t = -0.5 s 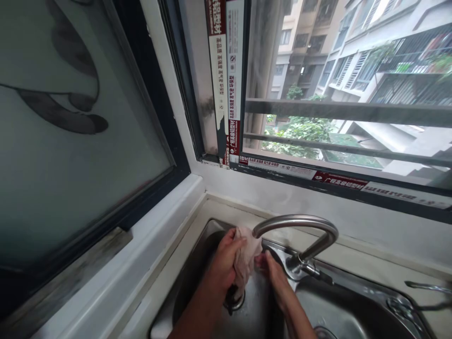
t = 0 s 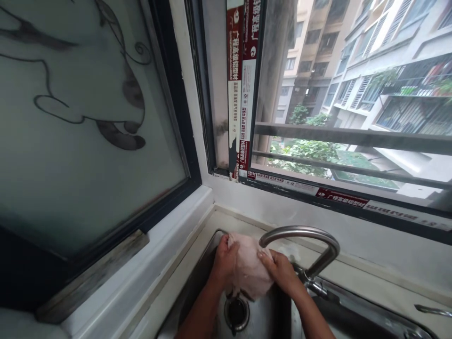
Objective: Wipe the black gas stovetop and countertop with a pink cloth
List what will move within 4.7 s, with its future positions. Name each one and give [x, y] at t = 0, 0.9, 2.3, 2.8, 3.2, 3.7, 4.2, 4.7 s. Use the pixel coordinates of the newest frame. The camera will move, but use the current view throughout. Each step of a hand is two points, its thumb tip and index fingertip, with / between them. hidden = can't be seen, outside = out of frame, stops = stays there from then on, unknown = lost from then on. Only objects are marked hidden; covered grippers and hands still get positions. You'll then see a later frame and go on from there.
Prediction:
pink cloth: [249, 266] [260, 274] [248, 266] [265, 268] [258, 262] [258, 268] stops
left hand: [244, 242]/[237, 239] [259, 250]/[253, 242] [249, 244]/[247, 253] [268, 247]/[261, 247] [266, 250]/[255, 249] [264, 255]/[253, 254] stops
right hand: [259, 254]/[262, 268] [270, 245]/[264, 249] unknown

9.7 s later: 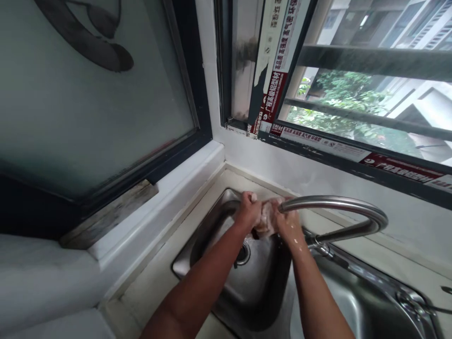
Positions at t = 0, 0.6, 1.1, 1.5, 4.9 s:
pink cloth: [266, 218] [264, 226] [250, 218] [272, 223] [261, 275]
right hand: [274, 201]/[278, 204] [269, 221]/[272, 209] [260, 207]/[260, 203] [278, 214]/[276, 211] [248, 248]/[252, 247]

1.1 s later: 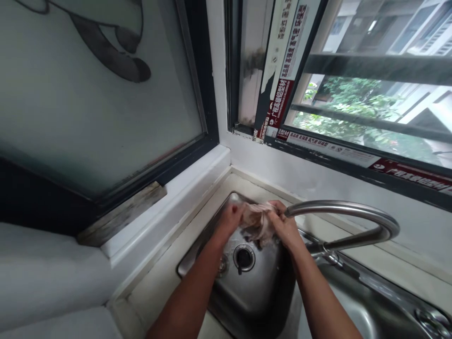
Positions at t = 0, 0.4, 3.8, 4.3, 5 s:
pink cloth: [256, 221] [278, 228] [266, 281] [278, 297] [278, 305]
left hand: [253, 205]/[250, 214] [254, 218]/[276, 232] unknown
right hand: [266, 211]/[265, 207] [284, 218]/[282, 215] [253, 252]/[257, 251] unknown

